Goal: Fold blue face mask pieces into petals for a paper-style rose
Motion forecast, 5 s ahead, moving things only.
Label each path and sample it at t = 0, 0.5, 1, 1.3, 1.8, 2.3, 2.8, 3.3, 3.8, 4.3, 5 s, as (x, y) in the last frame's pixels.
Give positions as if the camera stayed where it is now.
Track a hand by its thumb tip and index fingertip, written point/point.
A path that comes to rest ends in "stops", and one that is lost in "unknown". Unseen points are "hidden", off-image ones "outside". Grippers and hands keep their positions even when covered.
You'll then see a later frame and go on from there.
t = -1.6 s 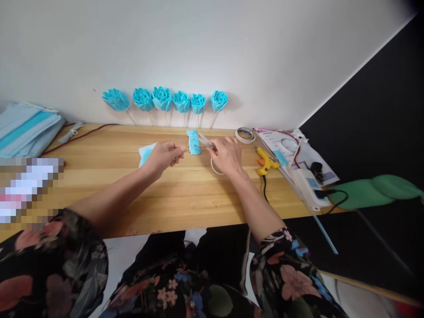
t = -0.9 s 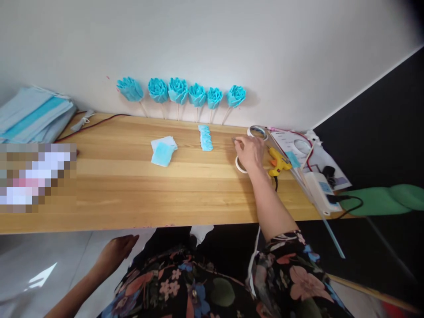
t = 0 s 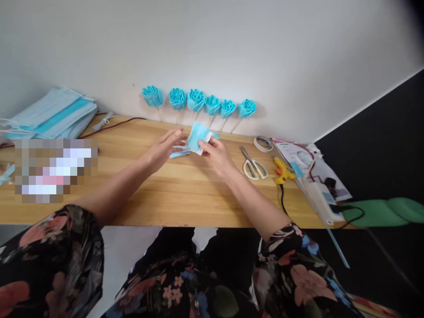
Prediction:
stack of cut mask pieces: (180, 152) (180, 152) (180, 152) (180, 152) (180, 152) (180, 152) (180, 152) (180, 152) (180, 152) (180, 152) (209, 164)
blue and white mask piece: (199, 138) (195, 146) (199, 147) (212, 142) (201, 155) (192, 159) (194, 159) (194, 159) (189, 135) (178, 147) hidden
blue and white mask piece: hidden hidden (197, 154) (185, 152) (190, 159) (188, 166) (190, 165) (185, 150) (180, 134) hidden hidden
left hand: (182, 131)/(187, 131) (190, 145)/(186, 150) (188, 144)/(187, 149) (185, 141)/(181, 145) (192, 151)/(192, 145) (193, 156)/(191, 142) (193, 159)/(192, 139) (190, 155)/(191, 140) (161, 130)/(155, 118) (165, 137)/(162, 127) (202, 162)/(209, 149)
right hand: (197, 141)/(196, 141) (197, 148)/(196, 147) (200, 151)/(200, 153) (214, 142)/(211, 143) (198, 152)/(201, 156) (197, 153)/(198, 149) (199, 153)/(199, 156) (198, 154)/(198, 156) (191, 127)/(194, 131) (178, 147)/(180, 139) (205, 156)/(199, 147)

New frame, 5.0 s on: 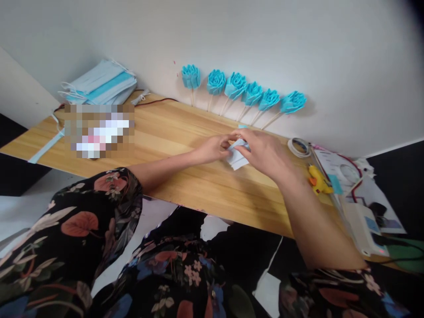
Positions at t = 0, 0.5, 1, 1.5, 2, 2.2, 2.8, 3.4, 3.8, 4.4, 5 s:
stack of cut mask pieces: (238, 155) (241, 154) (242, 149) (245, 150) (251, 143) (250, 153) (264, 145) (266, 147) (244, 151) (238, 149) (238, 149)
left hand: (229, 153)/(239, 140) (232, 157)/(241, 141) (232, 153)/(238, 138) (231, 155)/(235, 141) (228, 151)/(232, 135) (227, 159)/(236, 145) (233, 158)/(238, 139) (234, 162)/(237, 138) (213, 159)/(224, 137) (212, 154)/(217, 132) (212, 143)/(212, 136)
right hand: (235, 147)/(230, 137) (240, 162)/(249, 131) (242, 155)/(238, 138) (236, 159)/(235, 147) (239, 158)/(233, 152) (236, 160)/(232, 155) (243, 157)/(238, 158) (244, 154)/(239, 156) (228, 161)/(226, 150) (250, 151)/(248, 147) (245, 145)/(244, 143)

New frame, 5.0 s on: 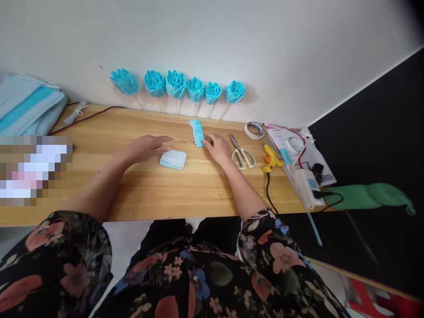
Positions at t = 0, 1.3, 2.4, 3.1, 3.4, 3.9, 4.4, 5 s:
strip of folded blue petals: (197, 133) (191, 135) (182, 140) (185, 155) (184, 161) (186, 159) (184, 153) (180, 143)
left hand: (169, 147)/(171, 139) (180, 139)/(180, 149) (185, 145)/(180, 145) (185, 146)/(176, 156) (185, 146)/(175, 155) (188, 151)/(178, 162) (182, 141)/(176, 153) (179, 138)/(172, 147)
right hand: (204, 140)/(204, 138) (199, 139)/(201, 141) (183, 154)/(191, 126) (187, 151)/(188, 155) (191, 149)/(193, 162) (194, 146)/(197, 161) unknown

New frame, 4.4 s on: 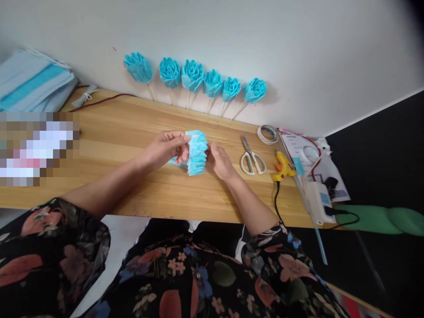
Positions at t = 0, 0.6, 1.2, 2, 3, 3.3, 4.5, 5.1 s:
strip of folded blue petals: (197, 153) (192, 141) (186, 129) (190, 126) (205, 133) (213, 134) (193, 130) (208, 148)
left hand: (194, 138)/(185, 151) (191, 135)/(181, 143) (188, 129)/(181, 138) (197, 150)/(196, 133) (190, 139)/(191, 123) (183, 128)/(183, 118) (183, 128)/(181, 126) (178, 126)/(180, 124)

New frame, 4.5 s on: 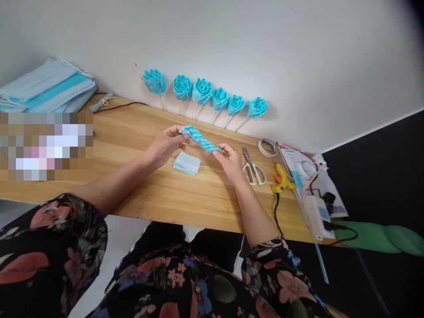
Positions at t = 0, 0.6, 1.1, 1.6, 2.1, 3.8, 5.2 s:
strip of folded blue petals: (199, 139) (211, 157) (218, 159) (220, 184) stops
white tape roll: (268, 147) (268, 147) (268, 147) (268, 147) (268, 146) (263, 139) (221, 177)
thin white tape roll: hidden hidden hidden (271, 153) (267, 149) (232, 158) (264, 149)
left hand: (192, 136)/(189, 135) (186, 134)/(188, 132) (191, 176)/(197, 172) (196, 164)/(198, 159) (196, 163)/(198, 160) unknown
right hand: (212, 151)/(212, 149) (218, 155)/(217, 148) (220, 166)/(219, 157) (252, 160)/(248, 154) (264, 153)/(263, 152) (260, 147)/(258, 146) (274, 148)/(271, 148)

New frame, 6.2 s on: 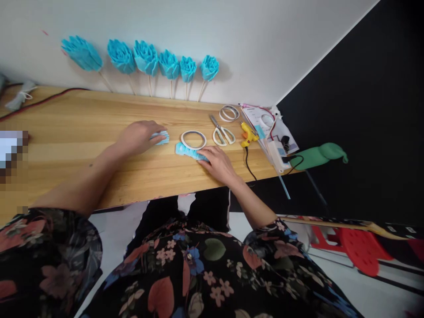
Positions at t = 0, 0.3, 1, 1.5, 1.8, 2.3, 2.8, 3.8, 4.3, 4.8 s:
strip of folded blue petals: (192, 153) (187, 164) stops
blue and white mask piece: hidden hidden hidden (160, 127) (162, 115) stops
white tape roll: (193, 140) (193, 140) (190, 141) (185, 136) stops
left hand: (164, 136)/(165, 132) (160, 128)/(163, 126) (160, 135)/(160, 138) (158, 123)/(156, 130) (149, 106)/(151, 121) (159, 120)/(162, 115) (161, 123)/(166, 119) (158, 118)/(160, 113) (160, 116)/(161, 114) (160, 121)/(157, 110)
right hand: (198, 162)/(194, 155) (198, 168)/(193, 160) (202, 146)/(196, 147) (177, 129)/(173, 118) (170, 111)/(171, 115) (165, 127)/(163, 130) (169, 122)/(171, 124) (167, 126)/(167, 128) (173, 119)/(174, 122) (168, 122)/(171, 109)

